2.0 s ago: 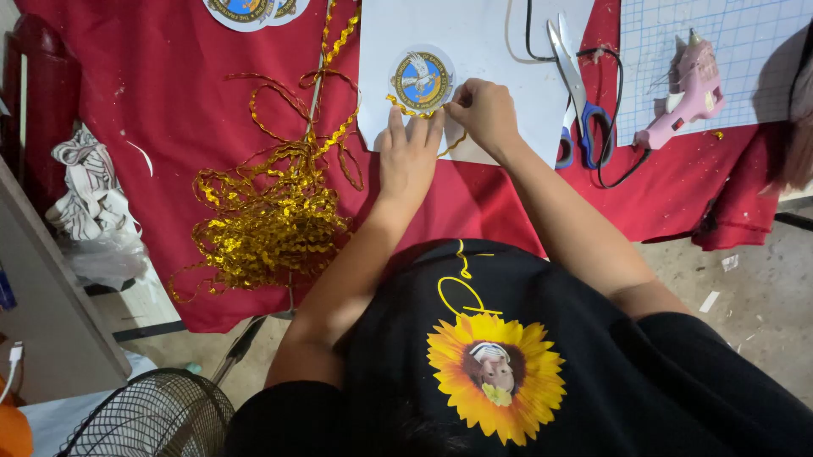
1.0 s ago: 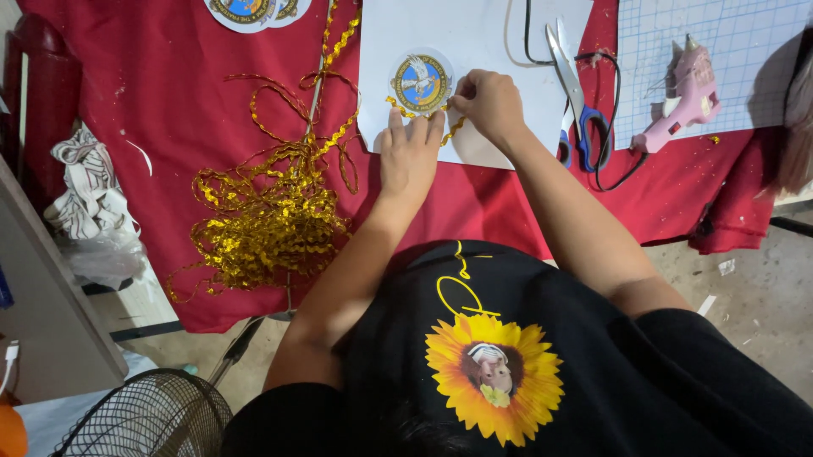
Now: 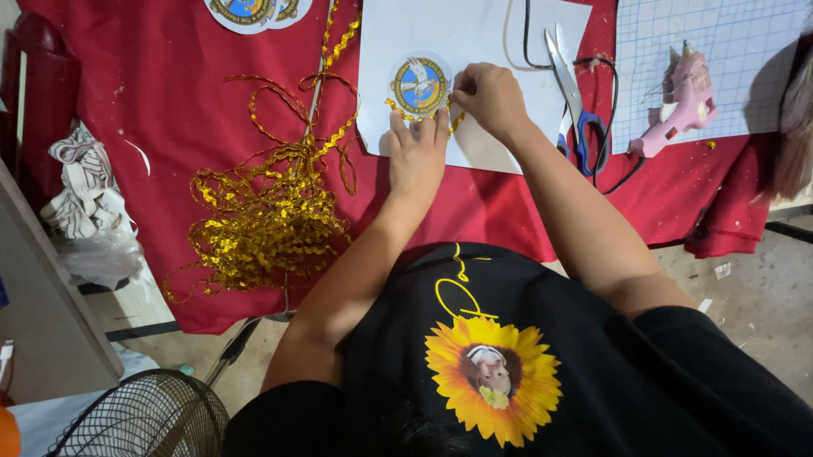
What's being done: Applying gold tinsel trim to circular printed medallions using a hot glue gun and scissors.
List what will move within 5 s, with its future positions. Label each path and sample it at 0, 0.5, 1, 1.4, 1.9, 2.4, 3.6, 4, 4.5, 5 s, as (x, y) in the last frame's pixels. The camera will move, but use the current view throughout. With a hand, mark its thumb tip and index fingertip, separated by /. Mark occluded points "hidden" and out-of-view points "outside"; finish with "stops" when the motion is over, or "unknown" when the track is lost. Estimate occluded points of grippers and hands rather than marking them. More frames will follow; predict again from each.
gold tinsel trim: (431, 116) (431, 115) (433, 115) (435, 114) (437, 111) (440, 111) (442, 108) (445, 103) (446, 102) (447, 97)
right hand: (455, 95)/(462, 89) (458, 93)/(461, 85) (456, 90)/(460, 83) (454, 92)/(460, 86) (453, 89)/(457, 81) (452, 80)/(460, 78) (453, 81)/(453, 77) (460, 84)/(464, 75) (454, 80)/(457, 71) (465, 69)/(466, 56)

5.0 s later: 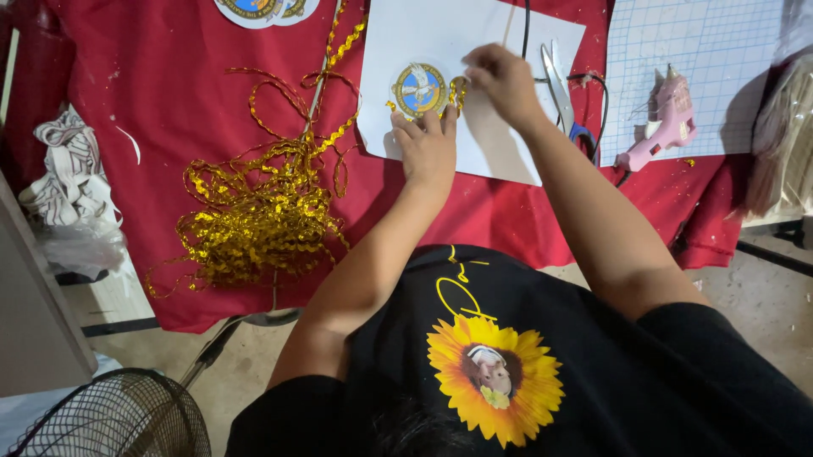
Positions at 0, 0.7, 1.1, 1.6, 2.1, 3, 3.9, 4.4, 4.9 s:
round printed medallion: (420, 90) (420, 90) (420, 90) (421, 87) (435, 89) (438, 98) stops
gold tinsel trim: (451, 99) (449, 102) (443, 109) (437, 117) (435, 130) (434, 134) (428, 113) (425, 105) (418, 109)
pink hot glue gun: (669, 117) (669, 117) (669, 117) (669, 117) (669, 117) (669, 117) (699, 109) (734, 121) (575, 133)
left hand: (440, 138)/(448, 105) (441, 138)/(445, 107) (439, 139)/(450, 108) (408, 109)/(381, 98) (406, 77)/(392, 41) (433, 71)/(424, 72) (458, 151)/(457, 136) (445, 136)/(442, 129) (425, 125)/(420, 119)
right hand: (470, 73)/(471, 61) (464, 125)/(464, 113) (465, 126)/(462, 111) (473, 113)/(466, 98) (520, 97)/(518, 91) (477, 114)/(475, 119) (667, 127)/(670, 141) (693, 148)/(730, 137) (558, 148)/(550, 145)

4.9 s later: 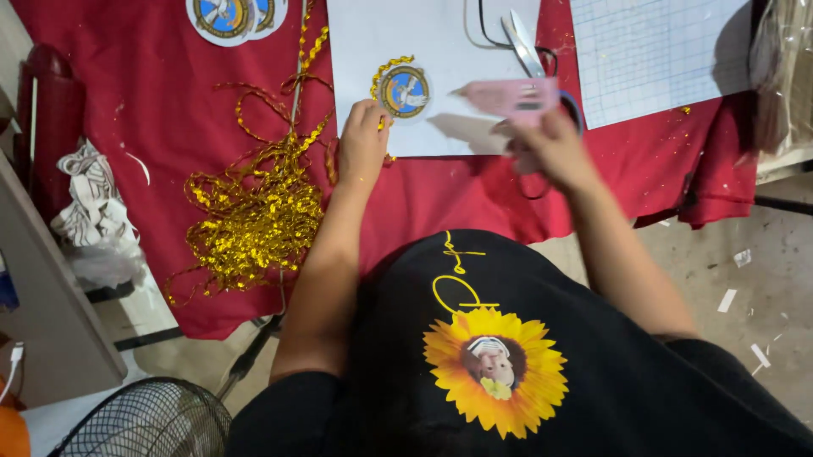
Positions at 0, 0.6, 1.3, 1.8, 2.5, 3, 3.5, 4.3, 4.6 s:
pink hot glue gun: (514, 102) (440, 112) (438, 113) (441, 113) (449, 113) (453, 113) (462, 110) (471, 109) (471, 109)
right hand: (516, 121)/(511, 119) (446, 127)/(448, 135) (444, 127)/(447, 133) (445, 127)/(450, 134) (454, 128)/(459, 135) (459, 127)/(467, 137) (466, 125)/(472, 138) (473, 121)/(477, 129) (473, 121)/(479, 129)

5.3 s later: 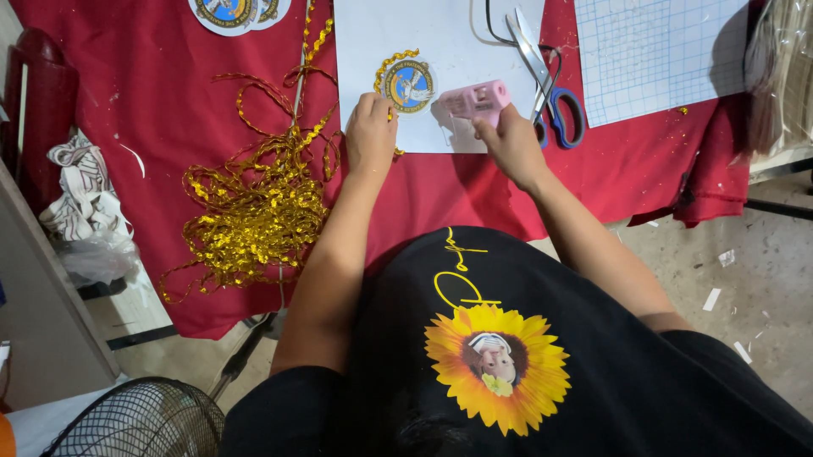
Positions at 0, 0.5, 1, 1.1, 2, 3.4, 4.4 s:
gold tinsel trim: (389, 112) (388, 116) (392, 116) (390, 117) (409, 119) stops
pink hot glue gun: (476, 103) (585, 89) (663, 97) (658, 91) stops
left hand: (393, 110)/(388, 107) (394, 113)/(391, 110) (404, 117)/(392, 112) (405, 119)/(393, 115) (389, 126)/(398, 113) (404, 138)/(413, 115) (407, 136)/(419, 111)
right hand: (477, 121)/(486, 118) (582, 101)/(572, 107) (662, 110)/(647, 129) (671, 123)/(678, 130) (420, 132)/(420, 138) (426, 113)/(437, 116) (436, 110)/(447, 109)

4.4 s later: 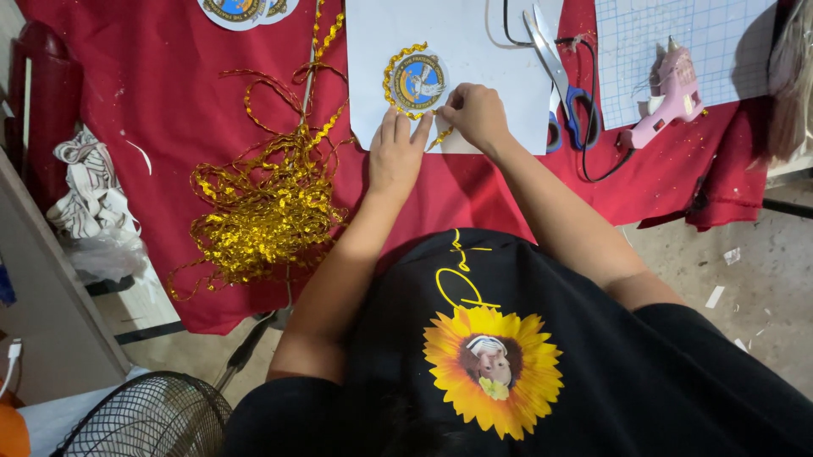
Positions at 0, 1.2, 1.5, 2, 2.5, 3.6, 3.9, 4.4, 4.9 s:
right hand: (443, 110)/(454, 109) (441, 104)/(448, 101) (456, 111)/(459, 107) (443, 97)/(448, 92) (439, 97)/(446, 90) (441, 98)/(443, 89) (441, 96)/(446, 87) (434, 103)/(446, 90) (441, 96)/(451, 83)

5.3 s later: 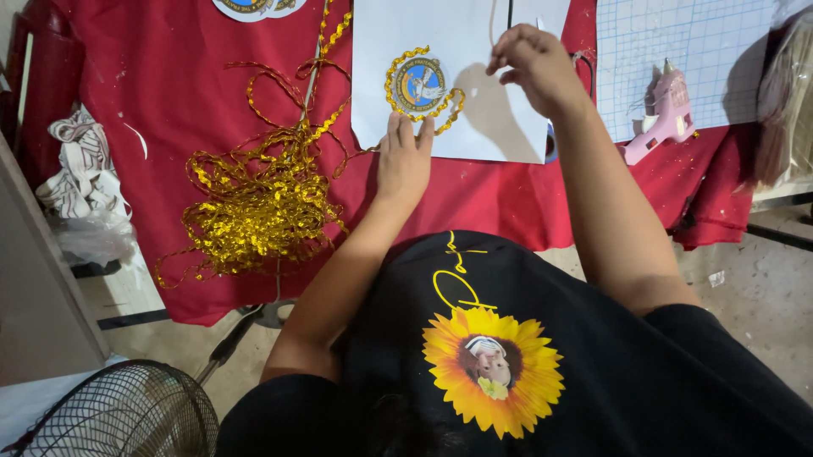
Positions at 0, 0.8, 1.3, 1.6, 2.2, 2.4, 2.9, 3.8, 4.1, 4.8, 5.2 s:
round printed medallion: (418, 84) (418, 84) (418, 84) (418, 84) (431, 80) (429, 79) (439, 78) stops
pink hot glue gun: (668, 112) (668, 112) (668, 112) (668, 112) (668, 112) (668, 112) (674, 125) (605, 102) (493, 110) (485, 105) (486, 104)
left hand: (420, 145)/(427, 117) (421, 153)/(420, 142) (382, 131)/(375, 119) (370, 114)/(375, 109) (409, 81)/(402, 90) (409, 60)/(399, 46) (470, 148)/(463, 123) (431, 122)/(431, 113) (419, 117)/(432, 96) (416, 113)/(425, 103) (416, 114)/(425, 102)
right hand: (505, 52)/(499, 53) (435, 153)/(432, 137) (435, 154)/(431, 142) (443, 151)/(432, 133) (443, 150)/(437, 143) (485, 157)/(488, 149) (681, 148)/(679, 157) (599, 125)/(604, 116) (503, 125)/(500, 128) (491, 117)/(497, 127) (491, 117)/(497, 126)

